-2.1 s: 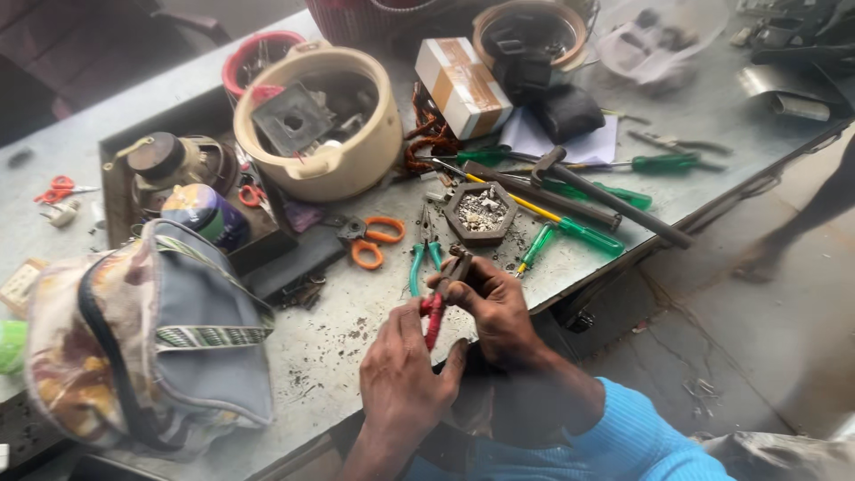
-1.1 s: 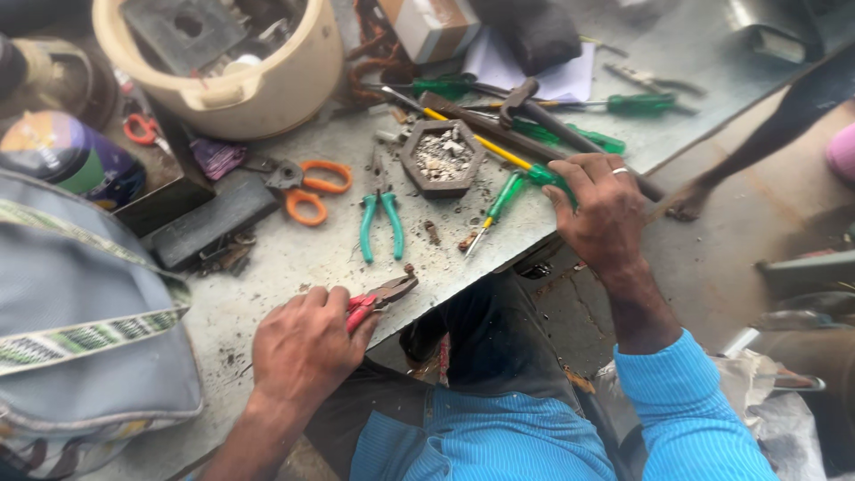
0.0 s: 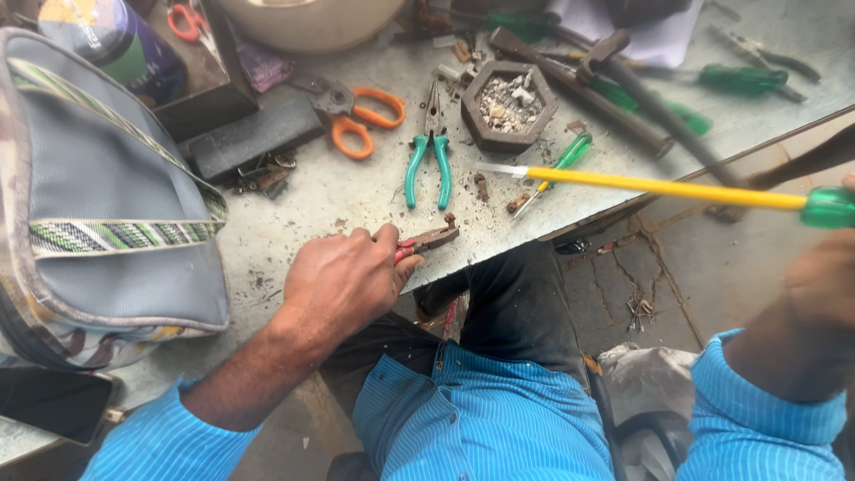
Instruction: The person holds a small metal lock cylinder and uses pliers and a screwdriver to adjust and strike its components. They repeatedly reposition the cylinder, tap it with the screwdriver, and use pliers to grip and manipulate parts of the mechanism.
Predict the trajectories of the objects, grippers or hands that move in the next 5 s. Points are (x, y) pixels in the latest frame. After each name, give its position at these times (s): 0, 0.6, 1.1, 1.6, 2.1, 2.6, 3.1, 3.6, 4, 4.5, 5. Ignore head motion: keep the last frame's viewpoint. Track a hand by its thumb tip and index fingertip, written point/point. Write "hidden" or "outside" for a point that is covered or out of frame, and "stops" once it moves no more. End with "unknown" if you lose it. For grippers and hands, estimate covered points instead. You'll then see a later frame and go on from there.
long yellow screwdriver with green handle: (728, 195) (689, 189) (684, 188) (682, 189) (622, 123) (546, 105) (580, 87) (581, 86) (608, 97) (640, 149) (614, 204)
small metal lock cylinder: (450, 222) (448, 225) (447, 226) (446, 226) (447, 225) (443, 217) stops
left hand: (419, 260)/(373, 258) (413, 263)/(371, 252) (410, 263)/(369, 252) (411, 262)/(370, 251) (411, 263)/(368, 253) (406, 254)/(367, 246) (400, 245)/(364, 237) (401, 245)/(362, 239) (402, 259)/(361, 249) (405, 259)/(362, 250) (397, 262)/(363, 240)
right hand: (776, 200)/(801, 184) (772, 174)/(781, 161) (785, 160)/(782, 152) (794, 162)/(781, 158) (805, 82)/(778, 83) (710, 9)/(687, 10) (740, 4)/(706, 6) outside (740, 92)/(693, 83) (830, 216)/(765, 163) (687, 265)/(746, 261)

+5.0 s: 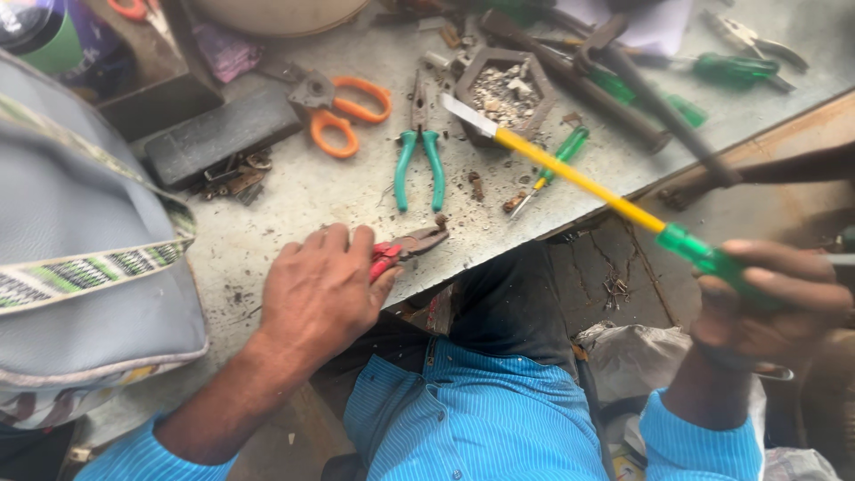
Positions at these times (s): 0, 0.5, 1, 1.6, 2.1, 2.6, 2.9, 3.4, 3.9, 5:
red-handled combination pliers: (398, 250) (401, 258) (373, 251) (350, 248) (348, 235) (344, 235) (334, 246) (326, 260) (336, 273) (343, 289)
long yellow screwdriver with green handle: (628, 210) (583, 94) (563, 102) stops
teal-handled needle-nose pliers: (419, 135) (419, 135) (419, 135) (460, 126) (441, 213) (437, 232) (456, 256) (463, 271) (472, 275) (475, 288)
small metal lock cylinder: (441, 223) (430, 198) (371, 185) (346, 185) (375, 173) (400, 187) (407, 233) (410, 257) (418, 274) (422, 292)
left hand: (397, 275)/(358, 253) (401, 291)/(381, 282) (414, 299)/(388, 279) (392, 296)/(370, 275) (369, 258)/(350, 253) (362, 247)/(332, 220) (343, 247)/(329, 228) (340, 235)/(309, 239) (334, 237)/(312, 241) (327, 248)/(314, 247)
right hand: (705, 275)/(765, 270) (632, 154)/(660, 160) (472, 197)/(489, 170) (476, 174)/(496, 129) (440, 246)/(436, 226) (451, 275)/(436, 245) (471, 301)/(451, 269) (483, 316)/(461, 278) (496, 318)/(470, 271) (493, 340)/(457, 282)

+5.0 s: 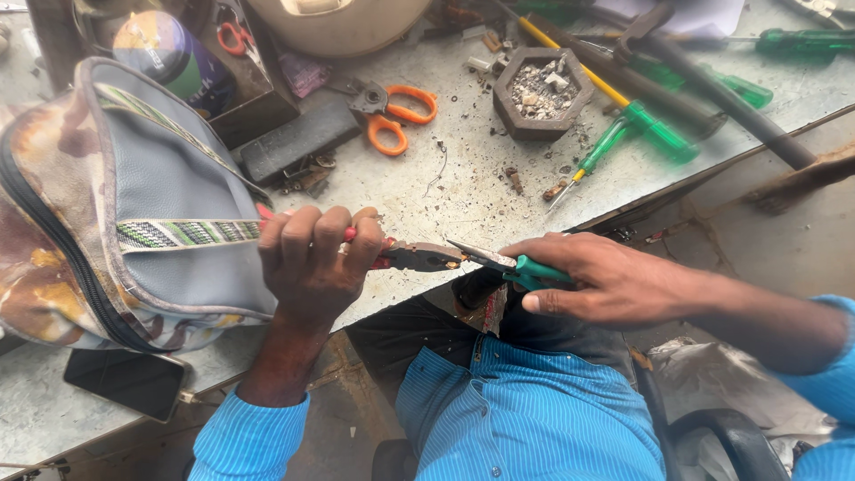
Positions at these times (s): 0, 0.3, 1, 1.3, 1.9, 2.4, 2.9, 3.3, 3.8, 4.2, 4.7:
red-handled combination pliers: (389, 255) (393, 258) (397, 275) (391, 270) (370, 224) (377, 226) (380, 240) (377, 247) (377, 243) (384, 238) (371, 218)
teal-handled needle-nose pliers: (516, 269) (513, 277) (504, 303) (493, 304) (505, 253) (507, 263) (492, 269) (490, 273) (484, 276) (480, 277) (459, 249)
small metal lock cylinder: (458, 261) (462, 268) (458, 291) (450, 288) (446, 233) (449, 242) (451, 257) (454, 260) (451, 253) (444, 239) (421, 196)
left hand: (375, 219)/(365, 218) (379, 215)/(365, 228) (384, 231)/(370, 242) (389, 235)/(376, 239) (364, 195)/(343, 197) (375, 195)/(359, 188) (382, 207)/(360, 201) (394, 218)/(354, 212) (386, 209)/(366, 206) (378, 227)/(370, 226) (372, 212)/(362, 217)
right hand: (524, 306)/(494, 256) (529, 323)/(504, 291) (501, 336)/(497, 337) (485, 333)/(488, 339) (504, 276)/(518, 285) (503, 284)/(522, 293) (488, 291)/(506, 299) (485, 296)/(496, 303) (482, 302)/(491, 311) (475, 299)/(487, 313) (452, 266)/(461, 280)

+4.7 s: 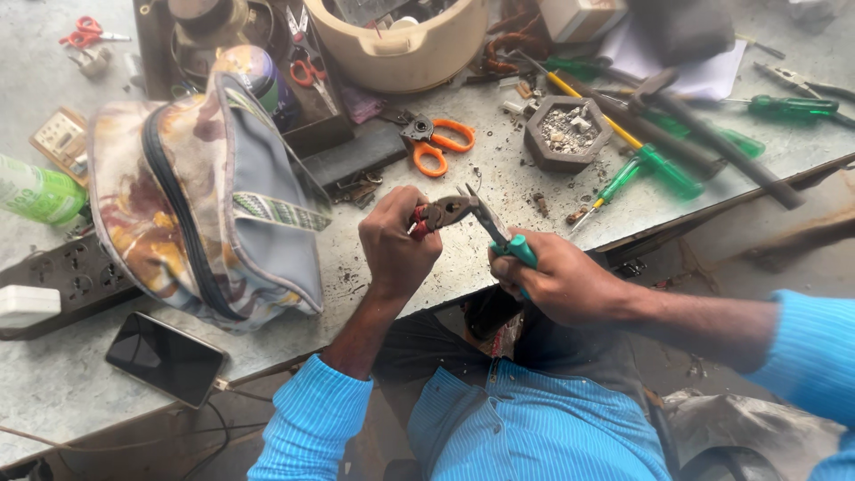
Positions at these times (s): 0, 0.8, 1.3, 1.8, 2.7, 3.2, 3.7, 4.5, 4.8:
red-handled combination pliers: (426, 219) (418, 214) (435, 208) (444, 192) (434, 178) (429, 181) (439, 184) (430, 194) (416, 194)
teal-handled needle-nose pliers: (508, 244) (486, 218) (489, 191) (493, 170) (488, 160) (480, 161) (487, 156) (501, 178) (511, 184)
small metal lock cylinder: (473, 202) (446, 169) (447, 150) (451, 135) (447, 119) (438, 122) (445, 126) (462, 145) (456, 153)
left hand: (426, 215)/(419, 216) (428, 216)/(428, 221) (452, 209)/(452, 213) (484, 204)/(467, 207) (470, 180)/(452, 193) (466, 191)/(449, 204) (485, 212)/(451, 216) (440, 196)/(430, 207) (421, 195)/(411, 205)
right hand: (496, 264)/(503, 277) (478, 233)/(479, 235) (478, 205)/(485, 197) (477, 177)/(484, 169) (475, 175)/(479, 168) (471, 175)/(477, 171) (470, 169)/(476, 161) (490, 196)/(485, 192) (506, 202)/(510, 199)

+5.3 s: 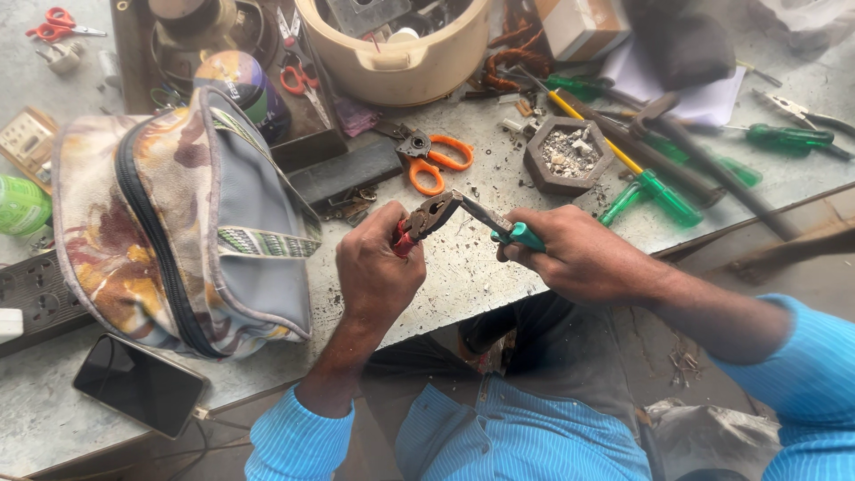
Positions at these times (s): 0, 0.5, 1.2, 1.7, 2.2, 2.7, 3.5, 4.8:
red-handled combination pliers: (412, 231) (408, 234) (415, 227) (426, 232) (427, 236) (421, 249) (438, 263) (440, 269)
teal-handled needle-nose pliers: (509, 232) (505, 245) (495, 229) (498, 221) (504, 210) (503, 223) (507, 203) (518, 216)
small metal lock cylinder: (457, 196) (467, 213) (447, 183) (450, 187) (441, 187) (442, 205) (466, 224) (461, 227)
left hand: (411, 230)/(401, 238) (398, 232)/(391, 230) (428, 227)/(417, 240) (454, 245)/(448, 245) (475, 265)/(439, 266) (463, 268)/(432, 275) (467, 279)/(472, 256) (458, 275)/(464, 253)
right hand: (501, 252)/(506, 238) (499, 264)/(507, 263) (482, 244)/(496, 247) (485, 235)/(496, 228) (488, 225)/(501, 221) (486, 245)/(482, 237) (493, 228)/(472, 226) (489, 237)/(472, 234)

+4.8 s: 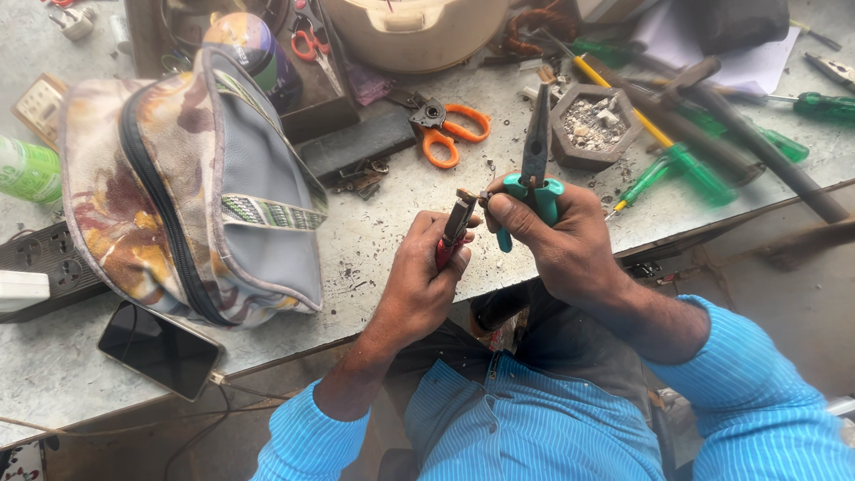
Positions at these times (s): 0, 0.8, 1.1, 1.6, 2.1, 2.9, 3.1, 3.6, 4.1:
red-handled combination pliers: (449, 242) (449, 237) (446, 241) (439, 247) (442, 249) (432, 251) (434, 248) (442, 257) (477, 216)
teal-handled needle-nose pliers: (532, 186) (524, 185) (524, 193) (528, 195) (529, 205) (519, 208) (523, 206) (541, 222) (608, 187)
small metal lock cylinder: (472, 198) (476, 193) (477, 195) (480, 207) (475, 208) (474, 217) (479, 219) (486, 239) (521, 194)
left hand: (467, 248)/(475, 226) (460, 241)/(448, 228) (457, 242)/(446, 234) (464, 248)/(438, 247) (468, 251)/(448, 246) (474, 257)/(434, 255) (471, 249)/(436, 248) (469, 249)/(442, 255) (508, 221)/(473, 215)
right hand: (499, 208)/(482, 205) (502, 195)/(490, 194) (501, 203)/(487, 201) (501, 215)/(485, 210) (499, 222)/(484, 216) (496, 223)/(479, 218) (498, 220)/(481, 222) (512, 245)/(503, 229) (575, 204)/(560, 196)

